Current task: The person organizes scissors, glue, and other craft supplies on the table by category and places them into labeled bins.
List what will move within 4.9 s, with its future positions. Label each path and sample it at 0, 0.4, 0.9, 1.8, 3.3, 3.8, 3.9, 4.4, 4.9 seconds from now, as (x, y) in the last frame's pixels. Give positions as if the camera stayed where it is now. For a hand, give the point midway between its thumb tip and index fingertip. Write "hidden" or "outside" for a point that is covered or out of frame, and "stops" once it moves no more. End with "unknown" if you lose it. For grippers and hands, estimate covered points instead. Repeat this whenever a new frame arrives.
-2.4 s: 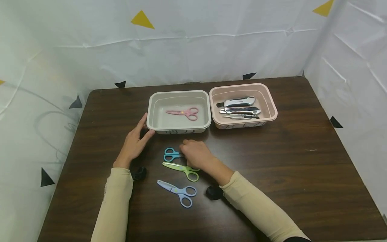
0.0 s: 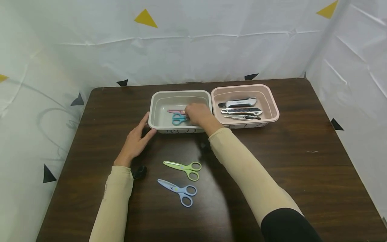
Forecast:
right hand: (192, 119) (192, 119) (191, 119) (186, 113) (188, 164) (188, 168) (188, 168) (191, 168) (191, 170)

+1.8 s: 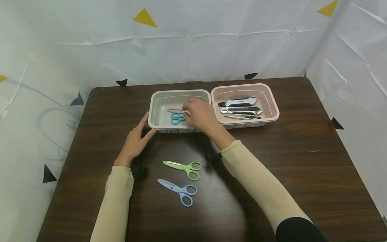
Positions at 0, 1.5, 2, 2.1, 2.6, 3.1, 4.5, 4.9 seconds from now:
lime green scissors: (184, 167) (184, 167) (185, 167) (185, 167) (185, 168) (186, 171) (187, 168) (188, 154)
right hand: (186, 113) (188, 164) (188, 168) (188, 168) (191, 168) (192, 169) (191, 168) (191, 154)

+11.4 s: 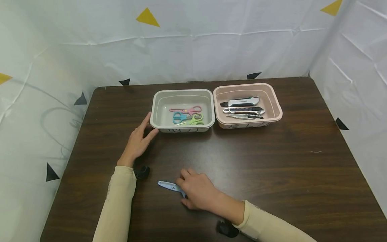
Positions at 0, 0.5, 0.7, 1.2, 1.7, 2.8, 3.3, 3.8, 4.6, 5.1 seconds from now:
pale blue scissors: (180, 189) (182, 192) (183, 195) (184, 196) (187, 184) (184, 122) (185, 113) (188, 117) stops
right hand: (181, 189) (186, 190) (188, 190) (189, 191) (190, 181) (189, 124) (189, 116) (193, 118) (194, 118) (191, 113)

